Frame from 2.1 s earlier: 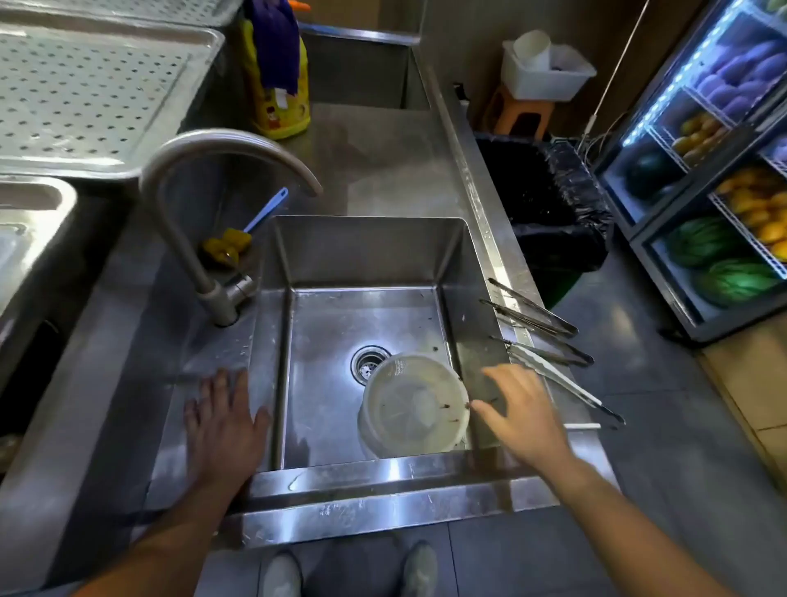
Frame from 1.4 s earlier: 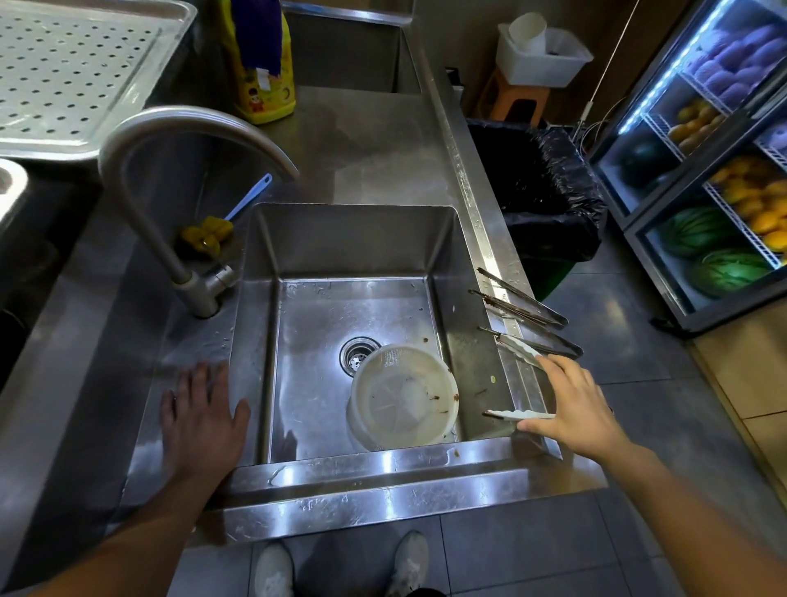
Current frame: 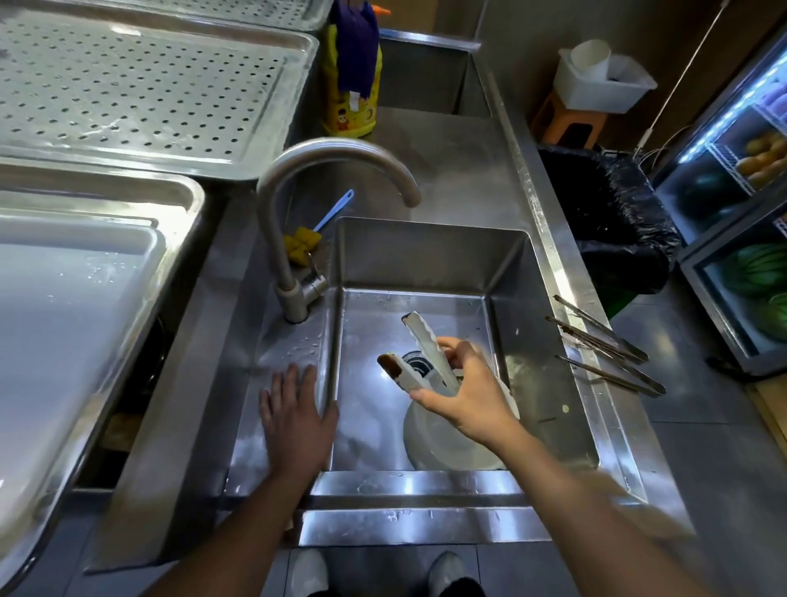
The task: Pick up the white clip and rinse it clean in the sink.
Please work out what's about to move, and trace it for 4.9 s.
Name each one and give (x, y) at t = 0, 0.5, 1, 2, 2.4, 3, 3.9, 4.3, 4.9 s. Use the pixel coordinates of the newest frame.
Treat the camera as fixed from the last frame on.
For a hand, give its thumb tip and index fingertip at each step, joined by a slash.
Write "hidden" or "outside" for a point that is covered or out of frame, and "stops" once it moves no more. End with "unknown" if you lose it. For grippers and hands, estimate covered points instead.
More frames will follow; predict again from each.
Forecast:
white plastic tongs: (428, 366) (402, 364) (321, 386) (330, 341) (326, 336) (328, 328) (325, 329) (325, 329) (337, 341)
left hand: (335, 401)/(315, 369) (433, 389)/(410, 357) (342, 412)/(330, 388) (348, 362)/(329, 348) (346, 353)/(322, 343) (347, 347)/(324, 333) (343, 345)/(320, 332) (343, 346)/(321, 334) (356, 361)/(338, 347)
right hand: (411, 394)/(431, 343) (398, 363)/(398, 337) (354, 315)/(353, 317) (308, 259)/(308, 262) (314, 259)/(311, 265) (316, 257)/(311, 261) (312, 256)/(312, 267) (314, 254)/(314, 267) (398, 284)/(390, 284)

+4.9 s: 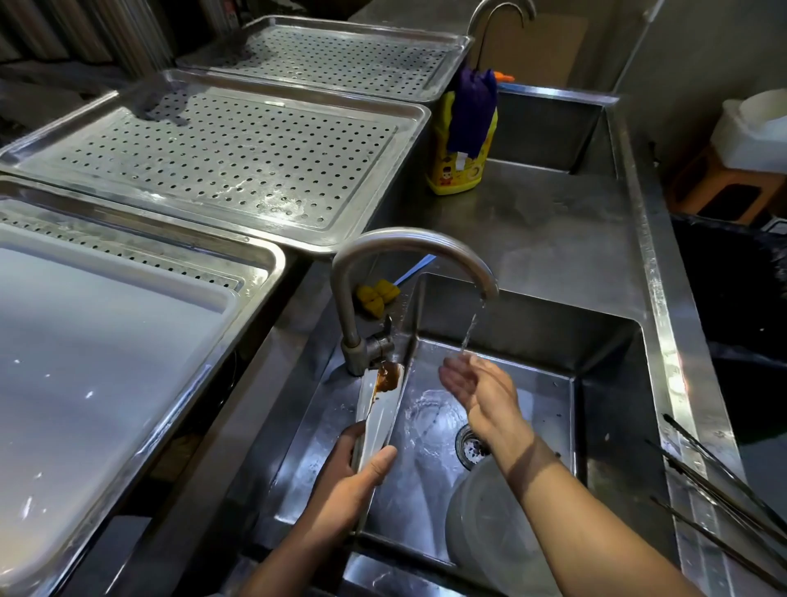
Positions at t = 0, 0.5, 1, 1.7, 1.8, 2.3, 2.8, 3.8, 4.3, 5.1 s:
white plastic tongs: (376, 426) (418, 445) (436, 432) (443, 417) (444, 403) (436, 403) (444, 399) (455, 387) (457, 378) (447, 394)
left hand: (395, 448)/(382, 423) (431, 458)/(437, 477) (442, 444)/(453, 467) (450, 417)/(457, 443) (452, 406)/(458, 434) (444, 402)/(442, 419) (460, 398)/(436, 404) (462, 401)/(446, 391) (471, 398)/(440, 393) (429, 383)/(430, 383)
right hand: (465, 361)/(456, 359) (423, 410)/(418, 399) (445, 399)/(435, 405) (455, 363)/(449, 378) (456, 356)/(448, 367) (454, 359)/(450, 357) (456, 355)/(456, 357) (467, 344)/(452, 348) (474, 349)/(456, 349) (465, 363)/(459, 351)

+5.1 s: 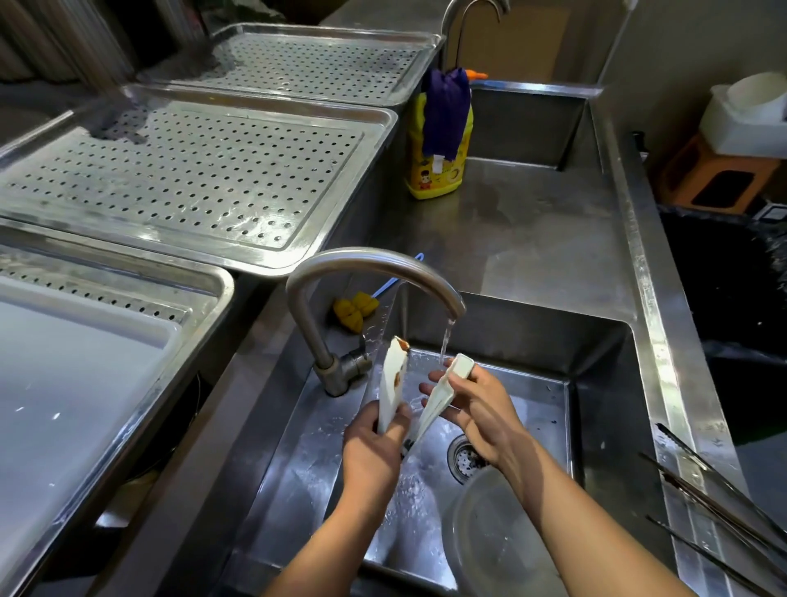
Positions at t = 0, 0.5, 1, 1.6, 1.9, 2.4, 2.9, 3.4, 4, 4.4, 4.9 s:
white plastic tongs: (424, 416) (412, 418) (436, 443) (423, 456) (427, 467) (437, 459) (442, 471) (434, 476) (408, 404) (422, 423) (424, 419)
left hand: (404, 406)/(405, 406) (405, 430)/(409, 419) (387, 410)/(396, 420) (419, 415)/(433, 433) (421, 413)/(433, 432) (423, 408)/(435, 430) (431, 410)/(442, 434) (414, 396)/(404, 410) (406, 405)/(417, 428) (425, 420)/(436, 423) (426, 408)/(444, 412)
right hand: (444, 381)/(437, 368) (441, 376)/(428, 365) (477, 369)/(445, 394) (412, 375)/(409, 369) (416, 379)/(414, 379) (421, 371)/(419, 375) (424, 360)/(424, 374) (421, 379)/(415, 366) (418, 388)/(408, 378) (425, 387)/(424, 377) (434, 359)/(429, 366)

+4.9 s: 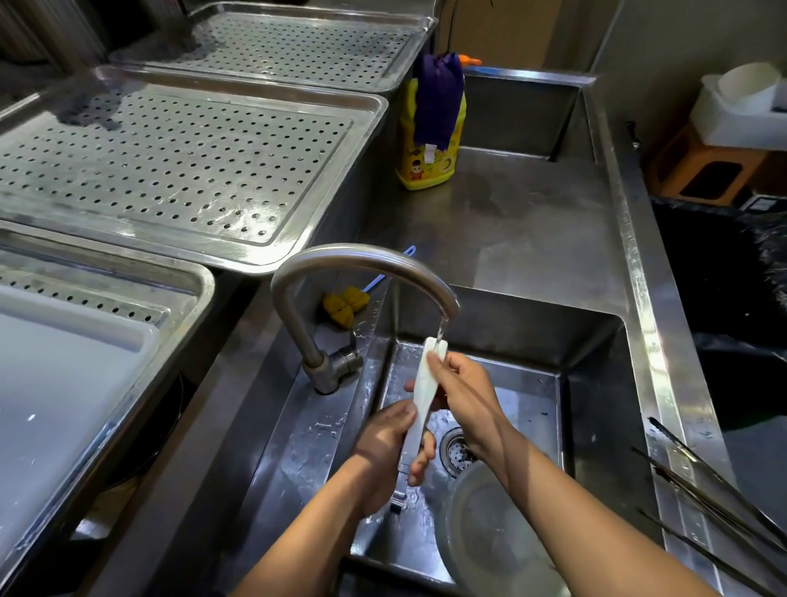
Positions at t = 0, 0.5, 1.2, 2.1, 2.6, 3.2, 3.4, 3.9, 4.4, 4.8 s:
white plastic tongs: (417, 418) (419, 396) (426, 408) (457, 399) (444, 387) (424, 371) (417, 353) (392, 358) (445, 385) (425, 400)
left hand: (419, 408)/(437, 410) (420, 393)/(439, 393) (439, 413)/(436, 434) (435, 375)/(445, 389) (434, 346)/(438, 362) (413, 315)/(409, 310) (406, 315)/(405, 304) (385, 300)/(379, 293) (437, 308)/(441, 330) (364, 377)/(378, 376)
right hand: (426, 357)/(421, 364) (410, 366)/(413, 360) (465, 304)/(431, 332) (446, 385)/(453, 392) (430, 395)/(437, 391) (412, 361)/(413, 348) (407, 365)/(409, 351) (412, 357)/(403, 371) (446, 435)/(439, 392) (421, 442)/(435, 405)

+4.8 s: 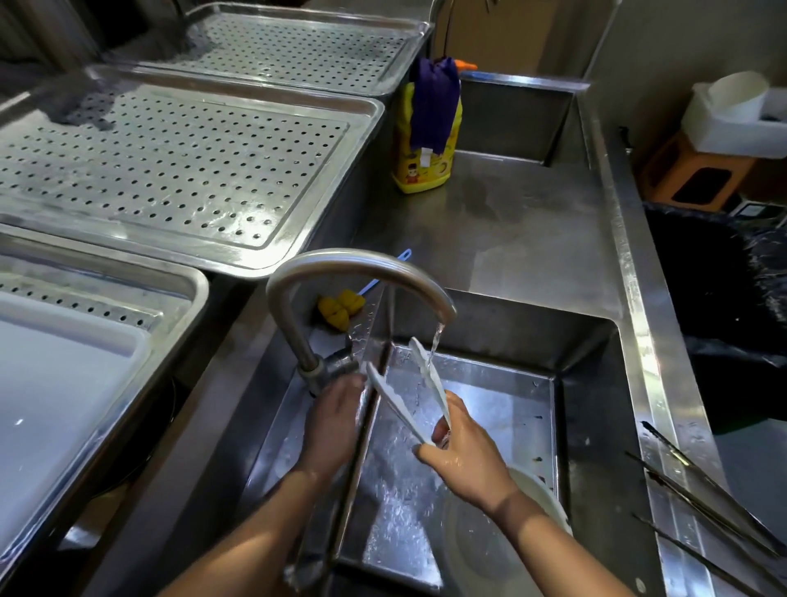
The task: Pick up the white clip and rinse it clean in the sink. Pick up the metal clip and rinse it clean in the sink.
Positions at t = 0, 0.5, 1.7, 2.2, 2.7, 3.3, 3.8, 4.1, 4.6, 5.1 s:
white plastic tongs: (421, 404) (439, 426) (500, 544) (504, 551) stops
metal tongs: (710, 531) (710, 531) (710, 531) (710, 531) (710, 531) (707, 539) (705, 539) (688, 550) (647, 518) (539, 455)
left hand: (360, 380)/(373, 379) (351, 444)/(347, 399) (343, 435)/(340, 400) (345, 436)/(342, 401) (345, 441)/(341, 404) (347, 447)/(340, 409) (347, 446)/(341, 409) (347, 446)/(340, 409) (345, 445)/(339, 407) (384, 471)/(382, 433)
right hand: (417, 446)/(431, 409) (429, 457)/(455, 434) (480, 557)/(528, 539) (511, 552)/(527, 537) (541, 522)/(543, 503) (698, 595)/(752, 561) (699, 588)/(732, 560) outside/(720, 577) (668, 569)/(664, 549) (536, 500)/(549, 469)

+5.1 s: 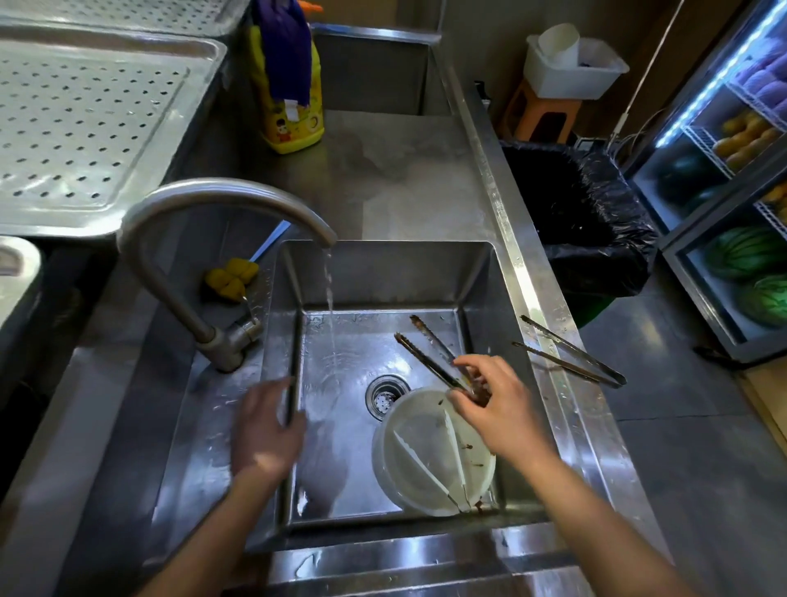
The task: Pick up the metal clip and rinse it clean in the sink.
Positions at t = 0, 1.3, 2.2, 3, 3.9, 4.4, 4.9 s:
metal tongs: (443, 361) (306, 388) (312, 381) (317, 377) (320, 376) (322, 368) (322, 365)
left hand: (310, 418)/(302, 384) (313, 386)/(326, 400) (317, 369)/(330, 372) (321, 360)/(332, 356) (297, 351)/(330, 362) (301, 343)/(335, 355) (303, 340)/(334, 353)
right hand: (446, 396)/(452, 367) (321, 336)/(319, 346) (329, 336)/(323, 343) (329, 341)/(325, 335) (329, 305)/(319, 305) (329, 293)/(320, 308) (326, 303)/(317, 305)

